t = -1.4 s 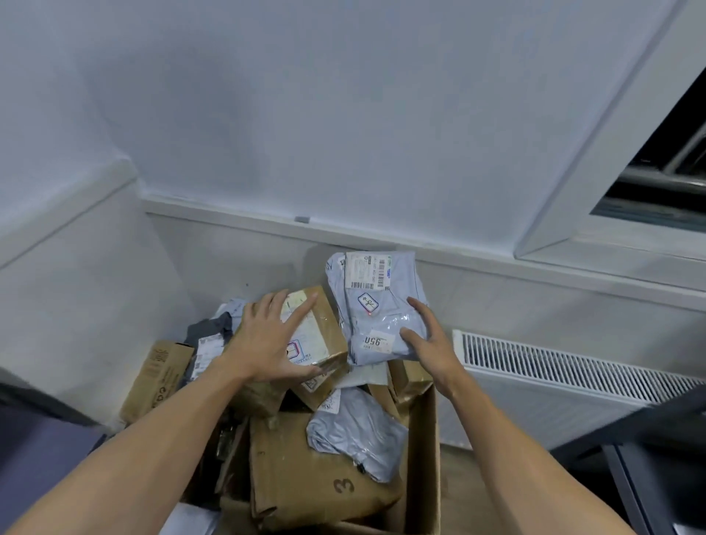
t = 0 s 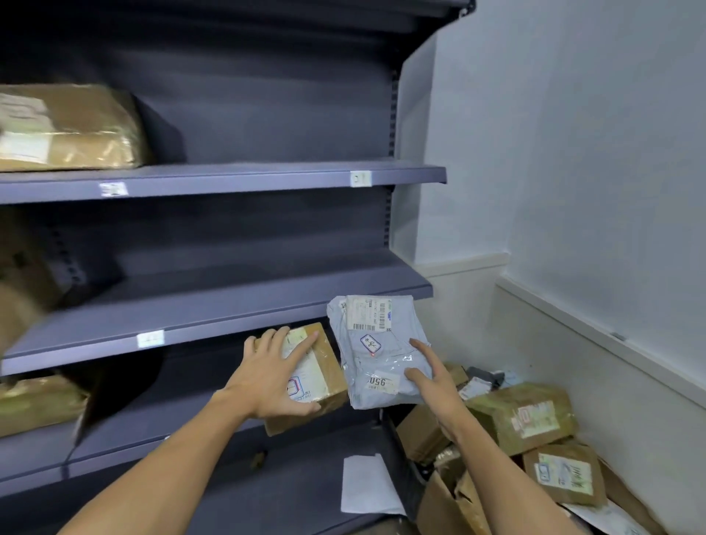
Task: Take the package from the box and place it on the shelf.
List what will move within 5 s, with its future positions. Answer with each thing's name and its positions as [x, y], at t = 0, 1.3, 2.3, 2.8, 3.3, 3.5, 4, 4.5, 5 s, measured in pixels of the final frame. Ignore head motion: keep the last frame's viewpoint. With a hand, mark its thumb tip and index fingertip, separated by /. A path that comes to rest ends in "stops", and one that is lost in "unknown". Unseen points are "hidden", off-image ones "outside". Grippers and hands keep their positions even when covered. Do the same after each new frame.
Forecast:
gray plastic mailer bag: [378, 349] outside outside outside outside outside hidden hidden outside
taped cardboard box labeled 16: [306, 375] outside outside outside outside hidden hidden hidden outside
left hand: [320, 404]/[315, 327] outside outside outside outside outside unknown
right hand: [408, 371]/[407, 341] [114, 418]/[97, 379] outside outside outside outside outside outside outside

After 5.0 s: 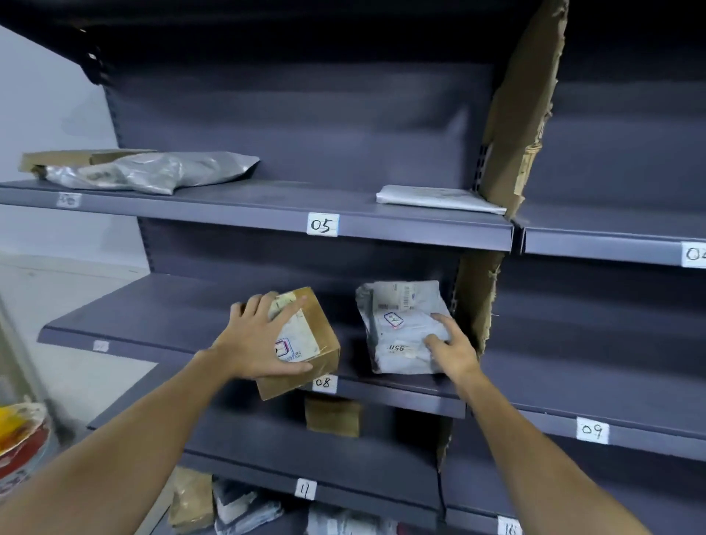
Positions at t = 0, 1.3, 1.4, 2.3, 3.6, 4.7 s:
gray plastic mailer bag: [405, 325] [423, 321] [424, 320] [419, 320] [419, 338] [419, 338]
taped cardboard box labeled 16: [298, 341] [321, 332] [323, 331] [334, 350] outside [578, 528]
left hand: [310, 364]/[303, 295] [331, 336]/[341, 303] [333, 336]/[343, 302] [342, 359]/[351, 315] outside outside/[565, 476]
right hand: [427, 337]/[428, 315] [399, 345]/[410, 326] [400, 344]/[410, 326] [391, 351]/[402, 330] outside outside

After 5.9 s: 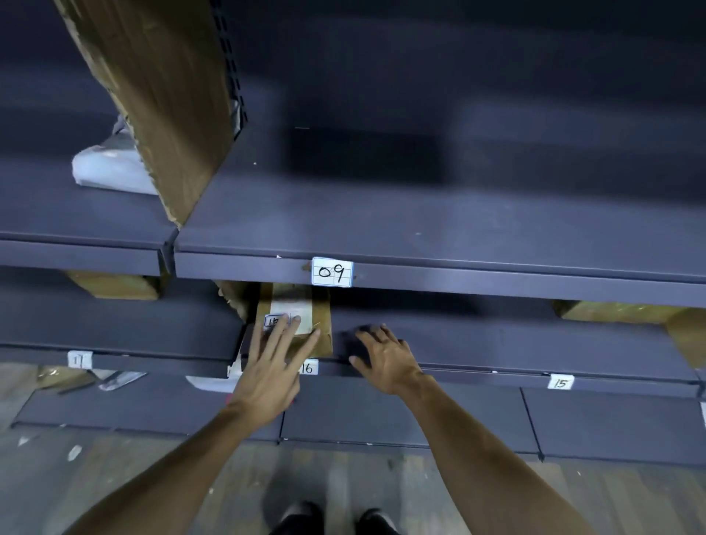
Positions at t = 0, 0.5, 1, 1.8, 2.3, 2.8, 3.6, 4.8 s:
taped cardboard box labeled 16: [293, 318] [292, 295] [291, 266] [288, 282] hidden hidden hidden hidden
left hand: [286, 382]/[312, 330] [299, 345]/[307, 303] [303, 308]/[304, 266] [330, 335]/[337, 300] [448, 417]/[477, 373] outside outside outside
right hand: [353, 355]/[359, 328] [344, 342]/[348, 315] [334, 332]/[339, 306] [356, 339]/[368, 308] [467, 406]/[497, 375] outside outside outside

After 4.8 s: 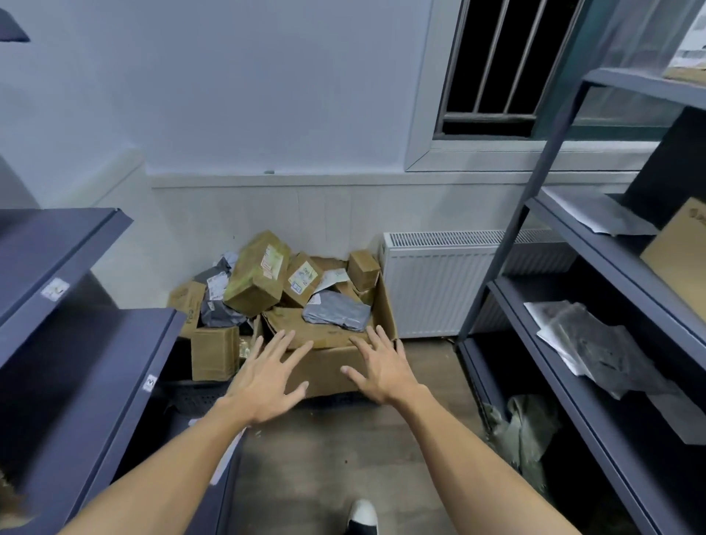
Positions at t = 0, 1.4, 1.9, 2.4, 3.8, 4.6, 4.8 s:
cardboard box with yellow label marked 15: [301, 279] [301, 279] [301, 279] [301, 279] [299, 282] [306, 268] [316, 271]
small cardboard box with red-and-white label: [363, 270] [363, 270] [363, 270] [348, 276] [341, 286] [347, 281] [358, 273]
left hand: [308, 378]/[310, 335] [325, 261]/[325, 249] [317, 297]/[315, 287] [322, 298]/[319, 291] [293, 277]/[282, 271] [297, 284]/[296, 257] [300, 284]/[308, 257]
right hand: [344, 363]/[353, 332] [348, 253]/[355, 246] [355, 271]/[362, 260] [345, 273]/[348, 266] [339, 279]/[350, 279] [346, 271]/[356, 275] [355, 264]/[367, 270]

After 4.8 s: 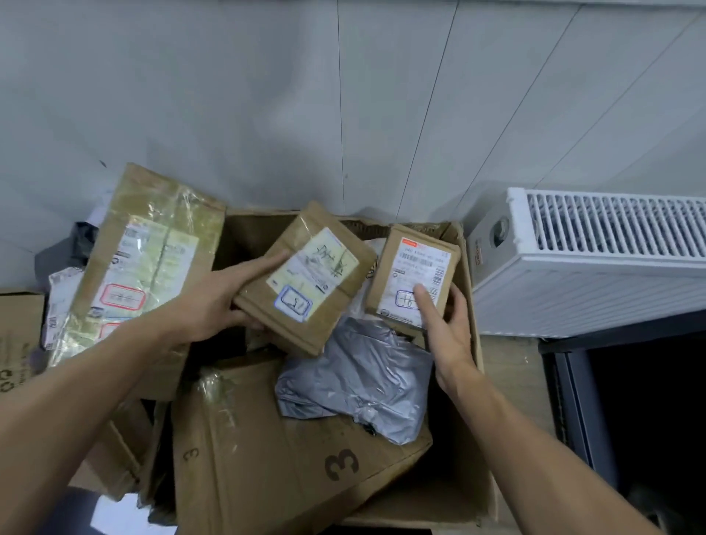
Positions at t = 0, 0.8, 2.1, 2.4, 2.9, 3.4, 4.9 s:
cardboard box with yellow label marked 15: [308, 277] [314, 295] [315, 318] [315, 319] [314, 313] [316, 305] hidden
small cardboard box with red-and-white label: [413, 280] [420, 304] [405, 314] [413, 314] [406, 306] [402, 307] [392, 218]
left hand: [261, 327]/[283, 251] [281, 271]/[294, 255] [327, 369]/[266, 302] [326, 386]/[272, 292] [321, 377]/[281, 296] [332, 368]/[287, 292] unknown
right hand: [411, 287]/[437, 279] [425, 303]/[446, 297] [388, 358]/[447, 285] [391, 363]/[434, 289] [379, 317]/[411, 266] [376, 313]/[405, 267] [307, 236]/[324, 24]

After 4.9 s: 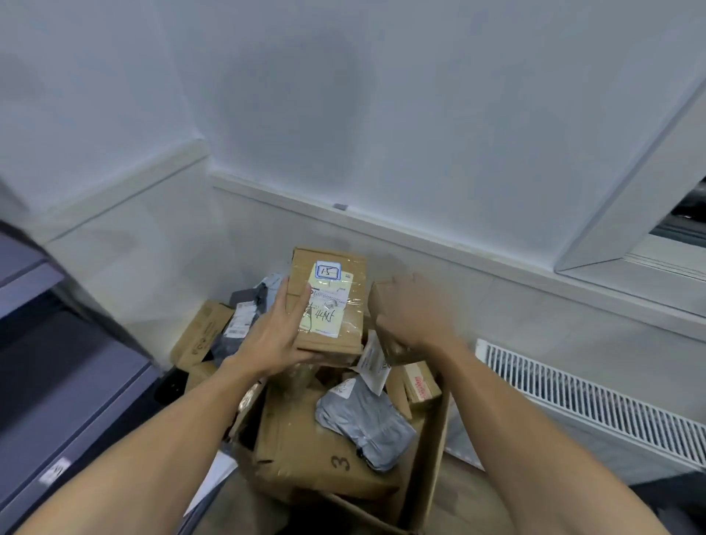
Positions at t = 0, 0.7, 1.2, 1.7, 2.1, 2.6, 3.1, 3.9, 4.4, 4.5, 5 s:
cardboard box with yellow label marked 15: [327, 303] [84, 412] outside outside hidden hidden hidden hidden hidden hidden hidden
small cardboard box with red-and-white label: [395, 317] [217, 371] outside outside outside hidden hidden hidden hidden hidden hidden
left hand: [325, 354]/[306, 276] [115, 488]/[9, 398] outside unknown
right hand: [378, 315]/[396, 275] [180, 386]/[187, 316] outside outside outside unknown

